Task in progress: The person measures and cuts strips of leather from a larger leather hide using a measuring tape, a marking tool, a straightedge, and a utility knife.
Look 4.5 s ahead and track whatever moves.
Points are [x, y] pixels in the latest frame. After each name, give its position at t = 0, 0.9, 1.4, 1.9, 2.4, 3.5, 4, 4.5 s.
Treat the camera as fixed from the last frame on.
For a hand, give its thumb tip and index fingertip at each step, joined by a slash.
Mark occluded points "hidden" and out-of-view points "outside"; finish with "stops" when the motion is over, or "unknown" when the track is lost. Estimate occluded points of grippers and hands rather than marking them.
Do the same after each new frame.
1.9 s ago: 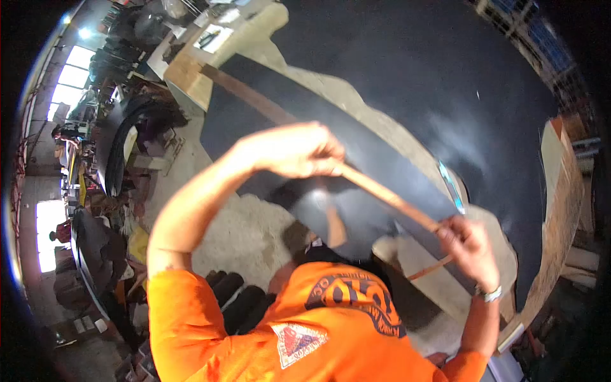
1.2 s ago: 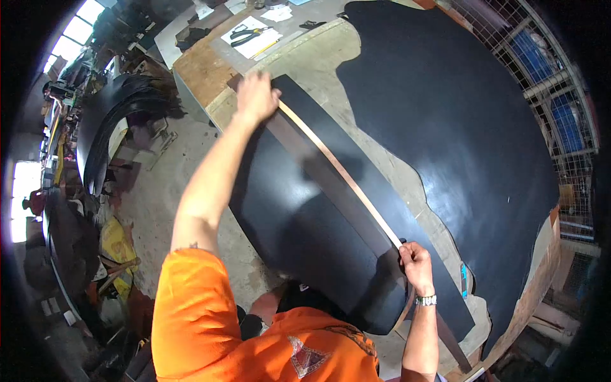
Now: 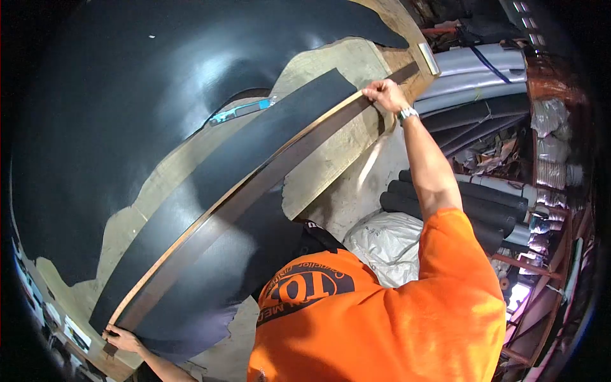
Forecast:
tan measuring tape: [239, 186] [258, 179] [422, 169] [480, 168] stops
teal utility knife: [241, 111] [241, 111] [241, 111] [241, 111] [227, 118] [392, 61] [375, 97] [384, 61]
long metal straightedge: [250, 194] [250, 194] [250, 194] [250, 194] [250, 194] [259, 167] [272, 159] [238, 175]
right hand: [363, 93]/[368, 95] [370, 63]/[374, 66] [458, 109]/[456, 110] [297, 99]/[289, 96] [241, 115]/[236, 108] [380, 60]/[373, 66] [384, 98]/[377, 89] [375, 56]/[364, 62]

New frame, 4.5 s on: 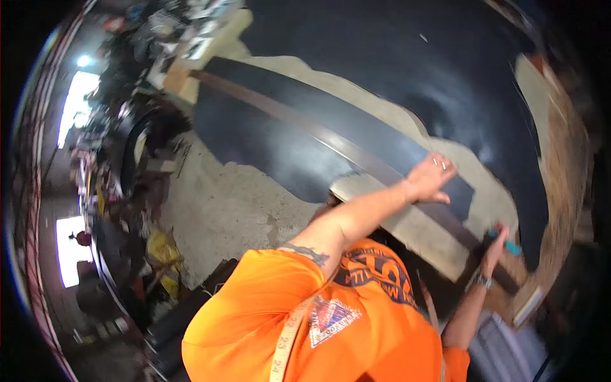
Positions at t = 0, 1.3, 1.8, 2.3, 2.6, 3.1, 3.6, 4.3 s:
teal utility knife: [506, 244] [201, 58] [200, 59] [196, 58] [216, 63] [234, 68] [302, 99] hidden
long metal straightedge: [358, 157] [271, 96] [268, 94] [396, 161] stops
left hand: [448, 202]/[454, 169] [214, 86]/[199, 80] [214, 87]/[198, 80] [218, 91]/[198, 80] [220, 91]/[199, 80] [262, 112]/[240, 100] [278, 119]/[244, 102] [364, 167]/[319, 143]
right hand: [505, 227]/[496, 223] [191, 65]/[199, 66] [191, 69]/[197, 68] [195, 71]/[199, 70] [209, 72]/[214, 72] [225, 81]/[229, 79] [286, 107]/[289, 106] [306, 113]/[308, 112]

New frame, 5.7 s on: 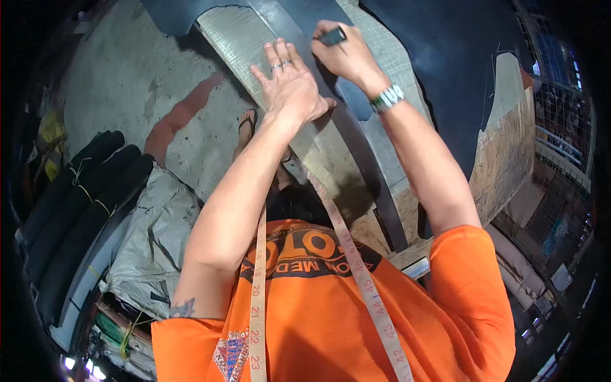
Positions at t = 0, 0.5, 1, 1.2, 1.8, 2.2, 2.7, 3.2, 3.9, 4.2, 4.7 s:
teal utility knife: [330, 37] [331, 37] [390, 152] [414, 152] [417, 172] [373, 161] [395, 170] [412, 178] hidden hidden hidden
long metal straightedge: [307, 53] [307, 53] [307, 53] [307, 53] [292, 24] [302, 31] [296, 31] outside hidden hidden [323, 69]
left hand: [330, 100]/[285, 46] [337, 109]/[288, 47] [333, 108]/[287, 48] [333, 111]/[286, 48] [369, 64]/[378, 42] [373, 86]/[388, 59] [373, 89]/[389, 59] [318, 13]/outside unknown
right hand: [313, 40]/[318, 36] [318, 43]/[320, 40] [372, 136]/[375, 136] [389, 143]/[391, 142] [409, 154]/[404, 154] [387, 169]/[390, 144] [393, 141]/[391, 135] [400, 158]/[395, 162] unknown

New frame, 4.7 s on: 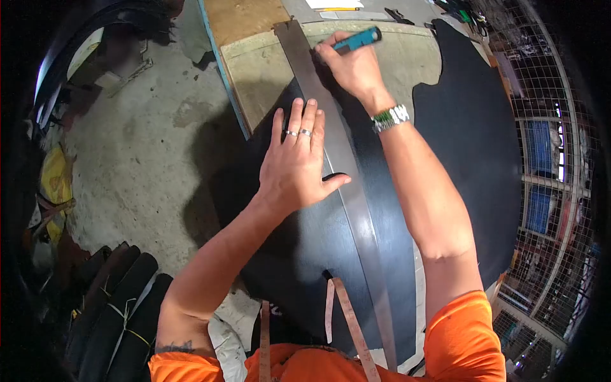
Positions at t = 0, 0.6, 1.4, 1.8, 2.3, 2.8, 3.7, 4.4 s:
teal utility knife: [353, 42] [351, 56] [395, 168] [409, 242] [409, 332] [410, 330] [408, 361] [411, 378]
left hand: [344, 179]/[319, 114] [342, 193]/[322, 114] [348, 210]/[325, 130] [373, 301]/[364, 259] [370, 299]/[365, 265] [388, 354]/[386, 341] [393, 369]/[391, 364] [392, 368]/[390, 364]
right hand: [322, 48]/[326, 50] [333, 75]/[339, 81] [370, 182]/[375, 185] [384, 245]/[386, 244] [397, 330]/[400, 329] [400, 334]/[400, 330] [401, 364]/[401, 361] [404, 379]/[405, 377]

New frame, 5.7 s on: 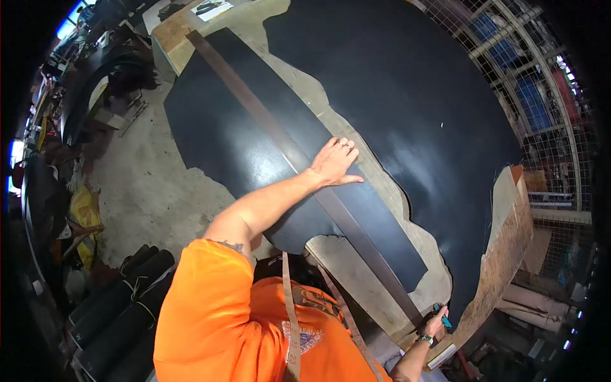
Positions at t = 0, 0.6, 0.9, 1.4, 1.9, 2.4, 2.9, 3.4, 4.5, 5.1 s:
teal utility knife: [444, 318] [442, 318] [459, 325] [429, 174] [333, 101] [349, 173] [330, 179] [282, 128] hidden hidden
long metal straightedge: [301, 164] [294, 163] [293, 164] [257, 114] stops
smaller black leather piece: [277, 158] [275, 157] [269, 156] [250, 123] [252, 128] [263, 140] [275, 142] [246, 107] [236, 97] [235, 87]
left hand: [360, 183]/[355, 152] [375, 173]/[364, 153] [199, 100]/[171, 108] [181, 89]/[184, 96] [177, 100]/[179, 108] [283, 120]/[284, 98] [317, 122]/[316, 113] [318, 88]/[306, 86] [321, 94]/[318, 92] [323, 85]/[306, 81]
right hand: [447, 306]/[440, 305] [446, 308]/[439, 304] [462, 312]/[456, 310] [434, 154]/[425, 158] [325, 90]/[320, 90] [332, 160]/[332, 161] [325, 175]/[324, 160] [276, 130]/[277, 115] [288, 134]/[286, 124] [289, 143]/[289, 134]

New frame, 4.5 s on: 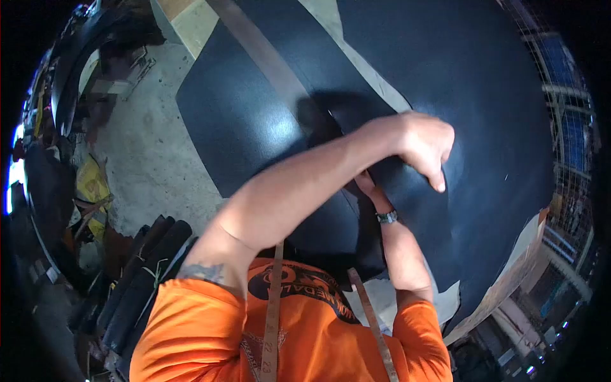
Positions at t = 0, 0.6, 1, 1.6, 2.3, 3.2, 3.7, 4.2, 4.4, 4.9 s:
teal utility knife: hidden hidden hidden hidden [337, 136] [318, 91] [312, 64] [312, 46] [306, 37] [296, 11]
smaller black leather piece: [301, 134] [300, 118] [307, 121] [321, 111] [315, 104] [303, 62] [282, 53] [282, 40] [280, 30] [285, 26]
left hand: [437, 187]/[426, 164] [448, 184]/[424, 158] [443, 192]/[426, 167] [454, 178]/[429, 148] [464, 174]/[445, 154] [500, 170]/[483, 151] [521, 166]/[510, 147] [532, 142]/[528, 142] [541, 133]/[540, 129] [569, 134]/[567, 129]
right hand: [355, 167]/[353, 149] [347, 162]/[347, 147] [346, 162]/[348, 146] [351, 158]/[355, 144] [346, 139]/[351, 126] [347, 118]/[353, 107] [332, 57]/[307, 50] [314, 44]/[296, 30] [306, 38]/[293, 22] [315, 2]/outside

